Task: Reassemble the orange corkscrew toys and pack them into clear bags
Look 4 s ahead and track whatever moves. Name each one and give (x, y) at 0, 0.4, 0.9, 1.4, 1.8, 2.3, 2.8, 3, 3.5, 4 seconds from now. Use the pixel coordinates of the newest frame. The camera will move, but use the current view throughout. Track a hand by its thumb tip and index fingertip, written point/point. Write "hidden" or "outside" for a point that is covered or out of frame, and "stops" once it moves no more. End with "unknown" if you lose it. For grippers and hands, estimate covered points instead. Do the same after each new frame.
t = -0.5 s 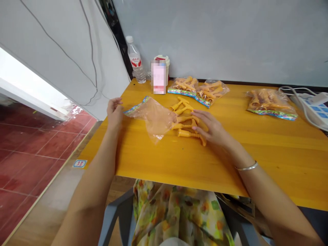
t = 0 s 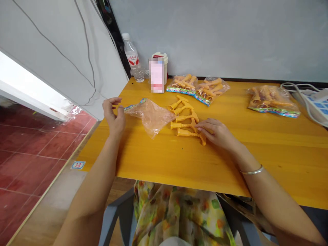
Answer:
clear plastic bag with colorful header: (150, 115) (150, 115) (140, 104) (137, 110) (152, 115) (146, 115) (135, 134) (147, 132) (165, 171) (161, 162)
orange corkscrew toy: (192, 135) (192, 135) (189, 135) (184, 135) (174, 135) (180, 131) (185, 130) (188, 135) (177, 167) (169, 164)
left hand: (120, 106)/(120, 101) (179, 154)/(181, 150) (149, 127)/(145, 108) (144, 121)/(142, 118) (155, 129)/(159, 117) (164, 131)/(172, 118) (170, 140)/(174, 140) (182, 140)/(181, 145) (200, 149)/(196, 152) (182, 137)/(178, 136)
right hand: (199, 129)/(194, 128) (208, 129)/(203, 128) (206, 141)/(198, 144) (202, 143)/(196, 141) (188, 135)/(184, 133) (190, 127)/(188, 126) (196, 127)/(193, 125) (194, 131)/(189, 131) (189, 154)/(193, 159) unknown

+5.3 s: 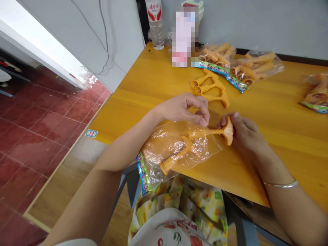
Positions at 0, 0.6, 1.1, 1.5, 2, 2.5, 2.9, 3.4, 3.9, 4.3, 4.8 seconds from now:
clear plastic bag with colorful header: (174, 150) (175, 154) (177, 152) (180, 150) (175, 145) (172, 147) (168, 148) (171, 149) (173, 147) (173, 148) (174, 142)
orange corkscrew toy: (176, 157) (173, 164) (176, 166) (177, 163) (171, 159) (170, 162) (169, 161) (166, 164) (168, 161) (171, 165) hidden
orange corkscrew toy: (213, 132) (176, 145) (174, 145) (175, 144) (167, 141) (162, 142) (159, 137) (156, 140) (155, 140) (160, 140) (159, 136)
orange corkscrew toy: (214, 98) (214, 98) (214, 98) (215, 101) (217, 114) (185, 134) (172, 143) (171, 151) (159, 147) (166, 148) (164, 143)
orange corkscrew toy: (210, 87) (210, 87) (210, 87) (210, 87) (210, 87) (210, 87) (210, 87) (210, 87) (210, 87) (210, 87) (225, 92)
left hand: (209, 128)/(204, 124) (211, 136)/(210, 134) (209, 122)/(213, 118) (208, 117)/(213, 113) (202, 116)/(204, 114) (207, 120)/(209, 119) (206, 127)/(210, 127) (209, 121)/(212, 123) (208, 118)/(211, 118) (201, 117)/(199, 117) (200, 102)/(196, 105)
right hand: (233, 111)/(220, 125) (195, 142)/(184, 137) (223, 110)/(218, 103) (221, 108)/(219, 98) (225, 115)/(222, 109) (198, 136)/(193, 132) (193, 143)/(185, 131) (189, 141)/(185, 131) (193, 136)/(186, 131) (212, 98)/(206, 88) (233, 84)/(235, 74)

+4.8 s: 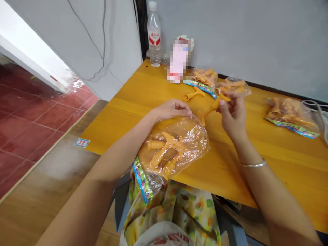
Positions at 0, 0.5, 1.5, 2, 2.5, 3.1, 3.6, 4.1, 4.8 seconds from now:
clear plastic bag with colorful header: (172, 150) (171, 149) (168, 156) (170, 152) (169, 153) (166, 159) (168, 158) (217, 118) (206, 136)
orange corkscrew toy: (213, 108) (187, 135) (174, 160) (173, 159) (172, 159) (170, 167) (171, 166) hidden hidden
orange corkscrew toy: (194, 94) (194, 94) (191, 95) (214, 116) (201, 128) (169, 151) (171, 150) hidden hidden
left hand: (194, 115)/(191, 118) (197, 115)/(191, 118) (198, 117)/(192, 119) (195, 116)/(192, 119) (197, 116)/(192, 119) (198, 124)/(195, 125) (200, 121)/(195, 124) (202, 130)/(203, 99) (190, 125)/(208, 119)
right hand: (218, 103)/(219, 95) (195, 135)/(193, 133) (191, 102)/(185, 92) (221, 107)/(217, 103) (211, 119)/(205, 116) (185, 143)/(178, 140) (185, 141)/(183, 140) unknown

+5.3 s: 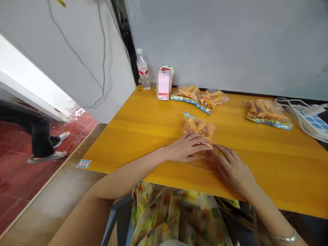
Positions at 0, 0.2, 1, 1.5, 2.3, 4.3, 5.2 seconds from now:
clear plastic bag with colorful header: (199, 133) (199, 136) (199, 135) (202, 137) (202, 136) (245, 105) (245, 105)
clear plastic bag with colorful header: (212, 100) (212, 100) (212, 100) (212, 100) (212, 100) (212, 100) (189, 126)
bunch of orange corkscrew toys: (212, 100) (212, 100) (212, 100) (212, 100) (212, 100) (212, 100) (186, 127)
left hand: (198, 159)/(211, 148) (196, 154)/(204, 150) (192, 165)/(195, 155) (192, 138)/(183, 144) (192, 140)/(191, 135) (190, 131)/(189, 121) (182, 121)/(177, 117)
right hand: (218, 160)/(208, 149) (217, 161)/(208, 154) (220, 157)/(218, 159) (217, 151)/(218, 156) (214, 147)/(213, 151) (269, 87)/(278, 92) (200, 134)/(195, 125)

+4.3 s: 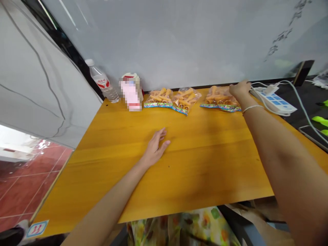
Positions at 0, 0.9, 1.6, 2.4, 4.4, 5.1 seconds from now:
clear plastic bag with colorful header: (186, 99) (170, 133) (173, 134) (172, 133) (177, 147) (174, 149)
bunch of orange corkscrew toys: (186, 98) (167, 135) (173, 134) (171, 134) hidden (166, 153)
left hand: (168, 141)/(167, 129) (158, 132)/(154, 127) (154, 132)/(146, 124) (153, 132)/(150, 129) (155, 136)/(151, 130) (151, 133)/(148, 129)
right hand: (232, 78)/(241, 80) (179, 142)/(173, 133) (199, 127)/(196, 125) (191, 133)/(187, 129) unknown

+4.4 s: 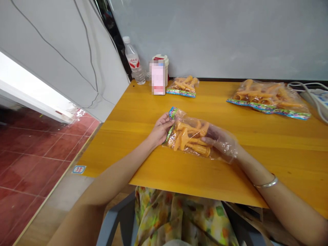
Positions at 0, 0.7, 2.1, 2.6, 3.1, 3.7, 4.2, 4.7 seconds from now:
clear plastic bag with colorful header: (197, 137) (196, 137) (173, 117) (134, 103) (136, 100) (129, 109) stops
bunch of orange corkscrew toys: hidden (189, 138) (202, 128) (213, 130) (218, 139) stops
orange corkscrew toy screw with T-handle: hidden hidden (209, 117) (217, 114) (216, 117) (213, 118) (217, 122) (208, 133)
orange corkscrew toy sleeve: hidden hidden (191, 115) (202, 112) (201, 111) (202, 110) (197, 113) (190, 132)
left hand: (177, 121)/(174, 115) (174, 118)/(171, 114) (150, 103)/(149, 105) (115, 105)/(115, 103) (149, 105)/(146, 98) (152, 108)/(148, 104) (191, 130)/(190, 114) (194, 137)/(195, 132)

